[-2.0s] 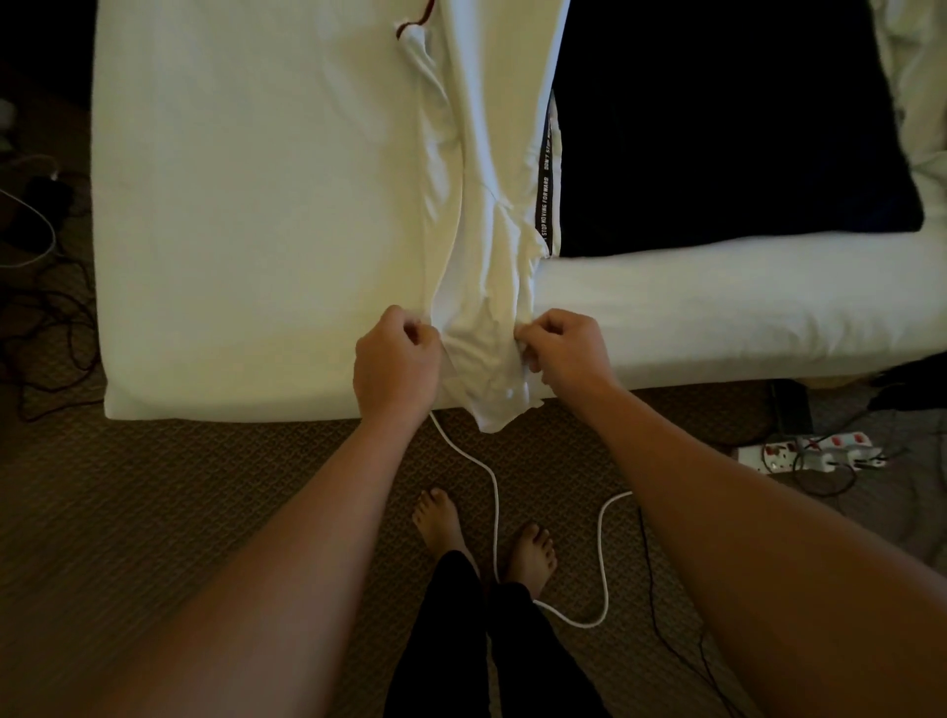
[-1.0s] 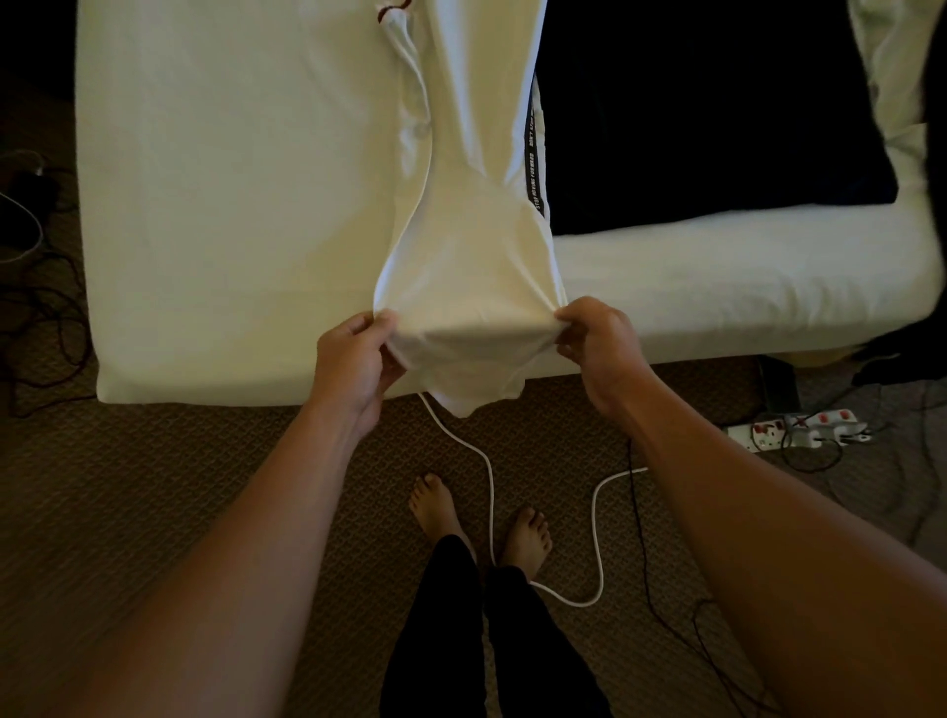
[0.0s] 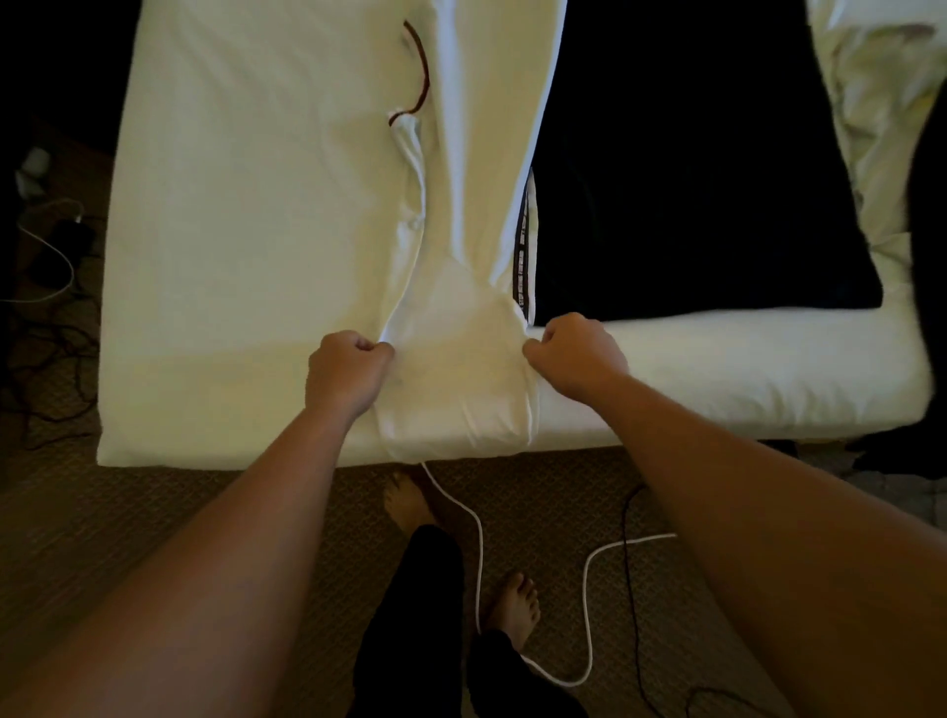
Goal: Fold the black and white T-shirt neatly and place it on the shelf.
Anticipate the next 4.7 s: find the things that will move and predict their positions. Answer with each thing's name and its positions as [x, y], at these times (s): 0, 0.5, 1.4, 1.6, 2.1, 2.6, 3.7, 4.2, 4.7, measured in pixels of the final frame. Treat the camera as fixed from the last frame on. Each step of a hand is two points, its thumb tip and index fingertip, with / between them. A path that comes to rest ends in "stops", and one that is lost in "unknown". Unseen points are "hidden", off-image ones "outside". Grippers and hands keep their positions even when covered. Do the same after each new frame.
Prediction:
black and white long-sleeved T-shirt: [607, 148] [590, 94] [569, 116] [541, 84] [487, 111] [504, 112] [536, 116] [534, 126] [538, 130]
left hand: [387, 347]/[378, 364] [417, 164]/[396, 188] [397, 147]/[398, 163] [344, 143]/[334, 181] [294, 172]/[300, 193] [336, 202]/[329, 219] [384, 337]/[374, 365] [381, 372]/[383, 394] [356, 365]/[360, 392]
right hand: [531, 346]/[550, 362] [466, 137]/[464, 146] [413, 26]/[415, 23] [351, 10]/[361, 6] [318, 33]/[306, 43] [336, 50]/[307, 23] [499, 328]/[516, 346] [532, 376]/[528, 398] [537, 383]/[554, 392]

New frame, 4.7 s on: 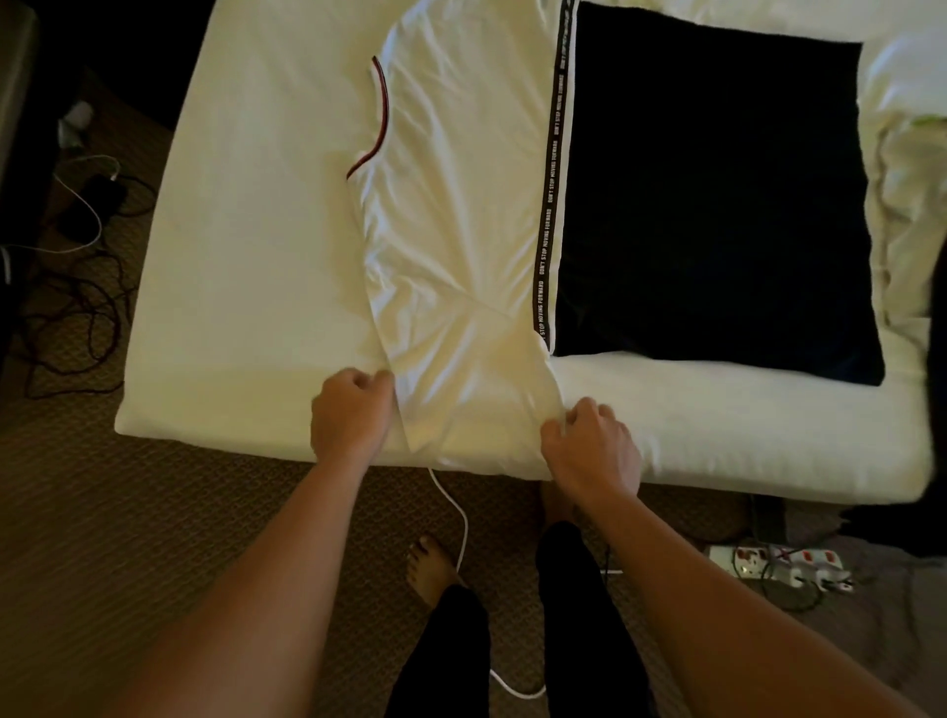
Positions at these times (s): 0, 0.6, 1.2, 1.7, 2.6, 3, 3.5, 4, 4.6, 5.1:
black and white long-sleeved T-shirt: [599, 178] [611, 173] [652, 165] [649, 174] [641, 148] [641, 134] [632, 128] [625, 131] [639, 123] [631, 124]
left hand: [385, 374]/[384, 399] [494, 374]/[479, 350] [558, 373]/[577, 339] [551, 379]/[567, 348] [546, 270]/[565, 275] [564, 193]/[584, 200] [569, 171]/[580, 176] [572, 162]/[583, 164] [687, 221]/[661, 177] [663, 231]/[636, 187]
right hand: [557, 416]/[572, 426] [633, 396]/[634, 400] [856, 403]/[845, 369] [828, 411]/[811, 365] [851, 289]/[835, 290] [846, 227]/[836, 227] [840, 204]/[828, 201] [831, 195]/[823, 186] [748, 221]/[759, 184] [802, 227]/[822, 193]

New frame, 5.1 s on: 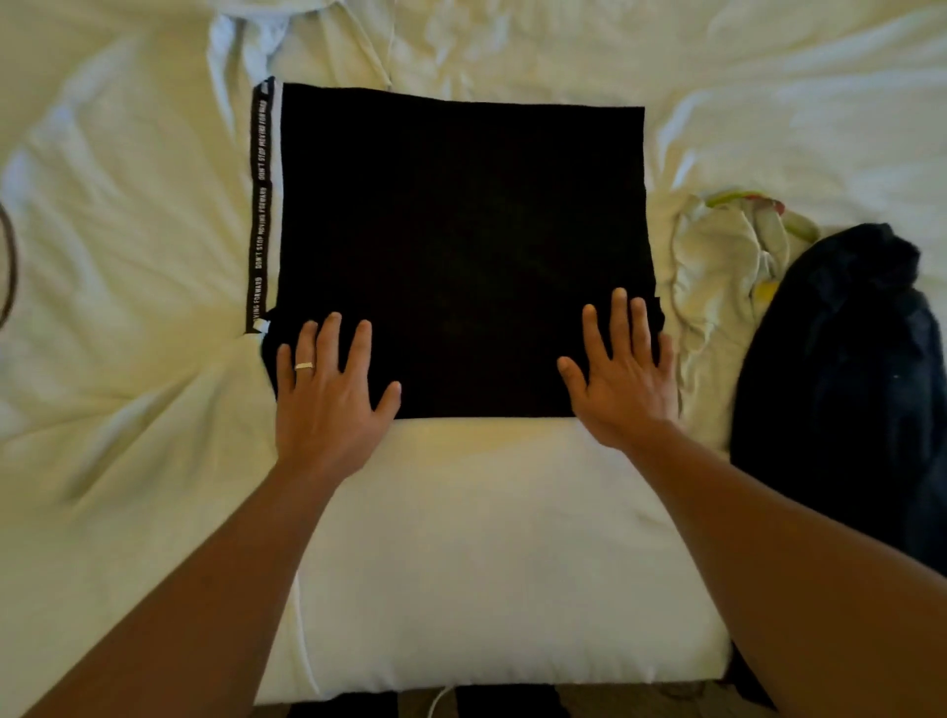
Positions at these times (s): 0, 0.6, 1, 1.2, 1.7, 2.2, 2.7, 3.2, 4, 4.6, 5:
black and white long-sleeved T-shirt: [326, 259] [314, 288] [278, 273] [262, 272] [277, 265] [281, 258] [263, 224] [267, 230] [285, 245] [299, 254] [264, 252]
left hand: [392, 383]/[359, 327] [174, 488]/[101, 492] [120, 367]/[110, 388] [59, 236]/[47, 239] [84, 313]/[63, 297] [91, 247]/[58, 212] [79, 242]/[76, 215] [71, 247]/[72, 227] [25, 362]/[20, 364] outside outside
right hand: [569, 357]/[597, 306] [316, 378]/[326, 318] [309, 378]/[321, 317] [298, 373]/[312, 328] [212, 383]/[230, 397] [178, 153]/[200, 178] outside [140, 98]/[158, 121] [247, 397]/[251, 374] [295, 288]/[305, 273] [227, 294]/[236, 267]

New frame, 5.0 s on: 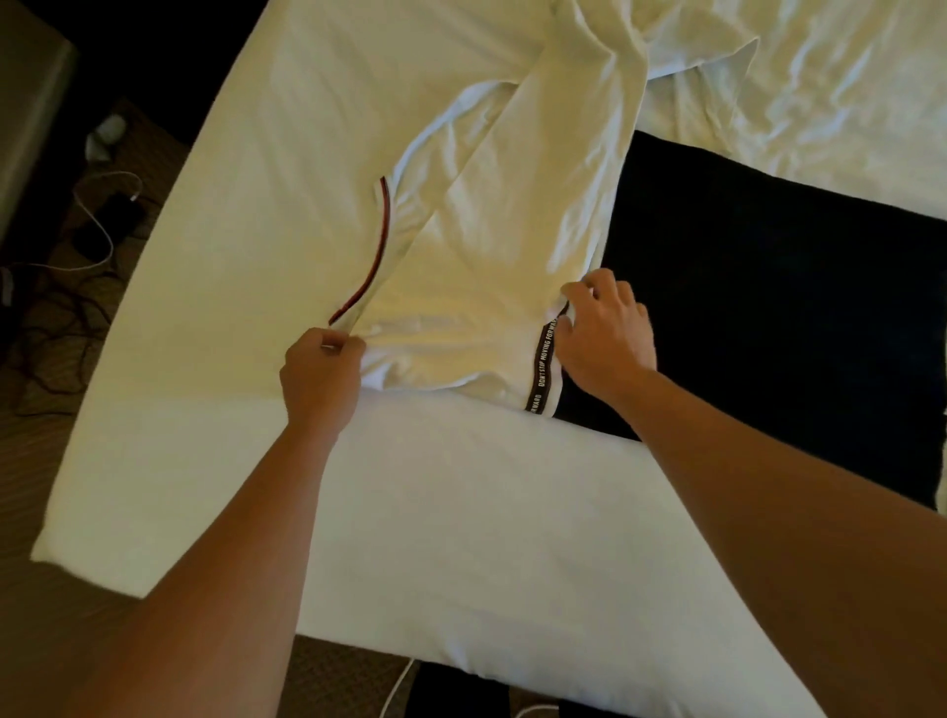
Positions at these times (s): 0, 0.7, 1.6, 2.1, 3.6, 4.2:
black and white long-sleeved T-shirt: [629, 289] [579, 271] [613, 279] [611, 276] [620, 291] [648, 284]
left hand: [352, 341]/[352, 343] [331, 350]/[329, 355] [442, 362]/[405, 301] [444, 327]/[402, 275] [559, 342]/[540, 307] [574, 337]/[578, 295]
right hand: [567, 312]/[569, 288] [420, 258]/[409, 264] [491, 258]/[498, 215] [523, 169]/[491, 131] [587, 179]/[590, 184] [810, 301]/[801, 316]

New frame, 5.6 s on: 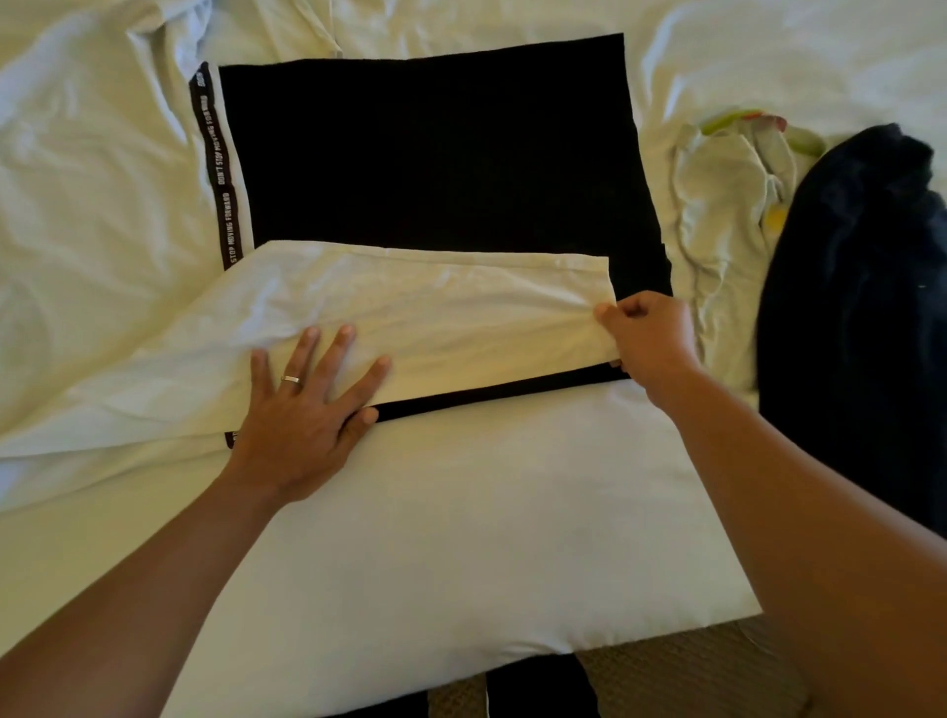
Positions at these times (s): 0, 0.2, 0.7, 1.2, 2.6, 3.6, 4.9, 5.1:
black and white long-sleeved T-shirt: [318, 259] [319, 260] [315, 260] [293, 264] [302, 272] [332, 300] [354, 340] [350, 342]
left hand: [369, 408]/[375, 362] [373, 417]/[376, 366] [383, 421]/[383, 365] [219, 388]/[199, 349] [219, 421]/[184, 367] [168, 529]/[241, 453] [252, 196]/[267, 145] [233, 192]/[234, 168]
right hand: [603, 301]/[612, 318] [605, 303]/[609, 322] [505, 329]/[522, 273] [369, 285]/[376, 260] [513, 354]/[534, 298] [625, 447]/[582, 391] [570, 172]/[550, 115] [575, 160]/[563, 127]

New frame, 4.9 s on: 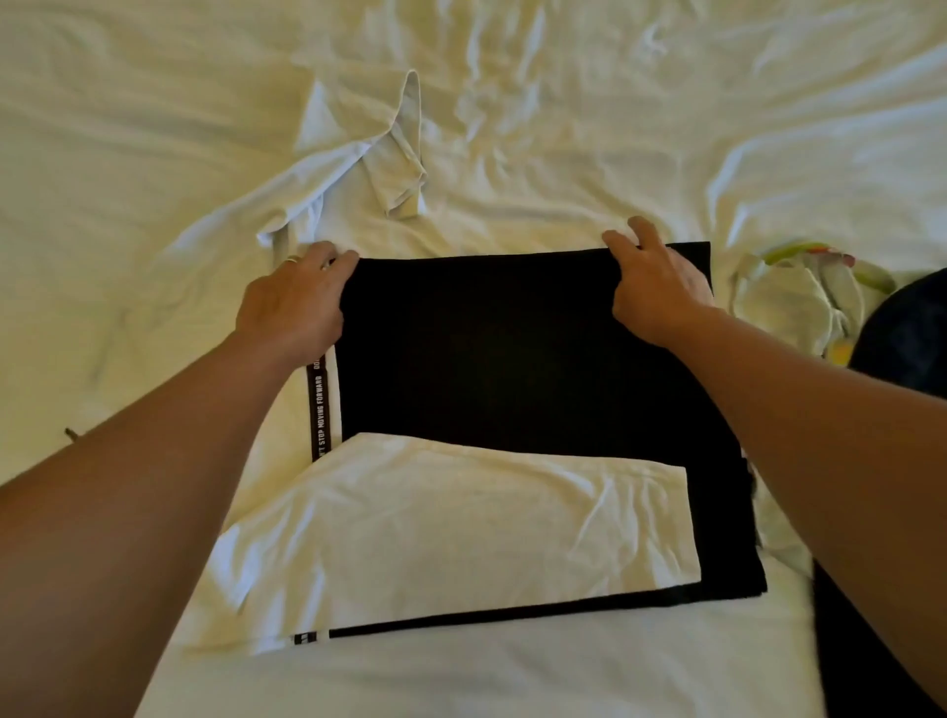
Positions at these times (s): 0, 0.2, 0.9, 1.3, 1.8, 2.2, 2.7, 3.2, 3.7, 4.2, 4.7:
black and white long-sleeved T-shirt: [407, 437] [404, 439] [396, 503] [398, 510] [399, 514] [399, 515] [400, 500] [406, 503] [393, 502] [379, 508] [331, 522]
left hand: [331, 298]/[350, 252] [315, 294]/[318, 271] [299, 482]/[293, 475] [322, 506]/[314, 494] [309, 509]/[317, 504] [349, 508]/[327, 517] [377, 389]/[369, 386] [471, 472]/[437, 407] [446, 483]/[421, 425] [182, 564]/[153, 494] [179, 551]/[142, 485]
right hand: [630, 293]/[613, 237] [635, 282]/[626, 247] [713, 460]/[703, 447] [708, 476]/[696, 444] [737, 487]/[720, 462] [718, 482]/[716, 490] [690, 381]/[674, 368] [547, 448]/[554, 392] [618, 438]/[644, 388] [336, 363]/[347, 344] [200, 626]/[246, 620]

